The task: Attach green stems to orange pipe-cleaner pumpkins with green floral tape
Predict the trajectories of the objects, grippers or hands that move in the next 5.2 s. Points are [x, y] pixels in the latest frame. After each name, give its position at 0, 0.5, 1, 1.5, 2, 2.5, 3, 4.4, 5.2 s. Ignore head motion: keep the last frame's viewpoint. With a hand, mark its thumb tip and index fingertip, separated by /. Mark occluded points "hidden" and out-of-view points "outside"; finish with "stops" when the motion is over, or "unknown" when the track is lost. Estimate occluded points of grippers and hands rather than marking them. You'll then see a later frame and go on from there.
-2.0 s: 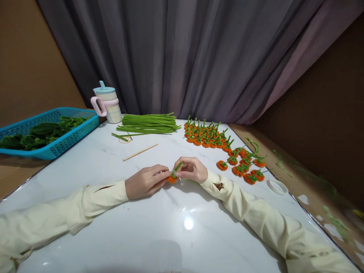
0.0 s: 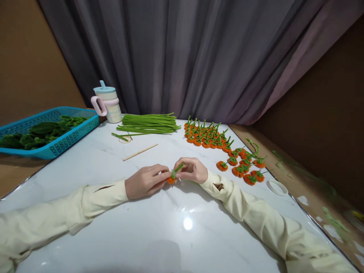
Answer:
right hand: [175, 176]/[175, 170] [175, 174]/[175, 170] [175, 173]/[175, 171] [175, 176]/[175, 170] [175, 176]/[176, 172] [176, 178]/[176, 176] [176, 179]/[175, 176] [176, 181]/[173, 184] [176, 182]/[172, 182]

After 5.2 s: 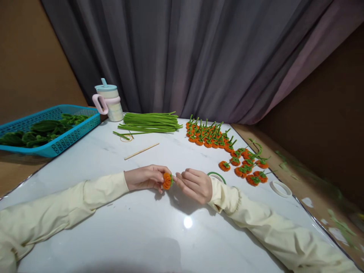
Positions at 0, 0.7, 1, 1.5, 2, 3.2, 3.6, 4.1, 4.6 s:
orange pipe-cleaner pumpkin with green stem: [168, 180] [169, 173] [167, 177] [167, 178] [165, 179] [167, 183] [165, 181] [166, 177] [166, 164]
left hand: [166, 181]/[170, 178] [170, 180]/[174, 171] [169, 180]/[172, 178] [170, 181]/[172, 181] [168, 178]/[169, 183] [169, 185]/[168, 185] [168, 180]/[167, 182] [169, 170]/[170, 173] [167, 171]/[168, 159]
right hand: [178, 182]/[174, 183] [174, 176]/[178, 178] [174, 180]/[177, 181] [175, 179]/[175, 181] [174, 179]/[171, 179] [174, 185]/[173, 186] [175, 183]/[172, 186] [177, 176]/[173, 175] [176, 171]/[174, 171]

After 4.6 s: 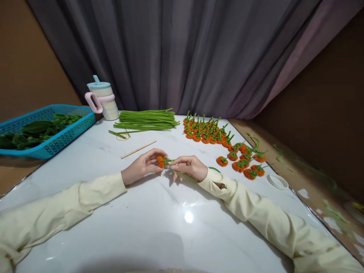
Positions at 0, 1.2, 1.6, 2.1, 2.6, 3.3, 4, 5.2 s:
orange pipe-cleaner pumpkin with green stem: [163, 162] [167, 171] [165, 171] [165, 171] [166, 173] [167, 174] [167, 178] [165, 177]
left hand: [164, 169]/[165, 156] [163, 176]/[171, 165] [161, 176]/[170, 165] [162, 175]/[170, 165] [163, 177]/[171, 168] [166, 179]/[176, 168] [165, 182]/[172, 177] [167, 181]/[169, 177]
right hand: [173, 168]/[171, 168] [174, 172]/[173, 170] [174, 172]/[174, 173] [174, 170]/[176, 170] [172, 170]/[177, 164] [172, 173]/[173, 170] [173, 174]/[173, 168] [172, 177]/[173, 177]

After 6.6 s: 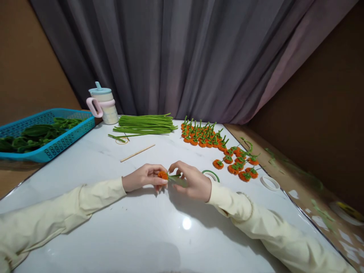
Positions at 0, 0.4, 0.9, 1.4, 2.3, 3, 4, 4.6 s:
right hand: [175, 186]/[170, 174] [173, 182]/[168, 179] [167, 182]/[170, 183] [167, 181]/[171, 181] [174, 181]/[170, 182] [177, 182]/[171, 184] [178, 182]/[171, 182] [178, 177]/[171, 175]

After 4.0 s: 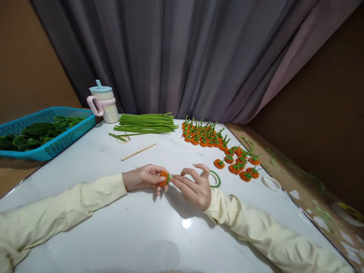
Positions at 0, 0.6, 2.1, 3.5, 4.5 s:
orange pipe-cleaner pumpkin with green stem: [164, 178] [164, 177] [164, 178] [165, 180] [165, 192]
left hand: [166, 179]/[170, 182] [166, 176]/[169, 179] [168, 179]/[169, 181] [169, 186]/[169, 183] [166, 202]/[168, 195]
right hand: [179, 181]/[173, 181] [179, 176]/[172, 174] [178, 183]/[170, 181] [174, 182]/[174, 185] [176, 191]/[171, 185]

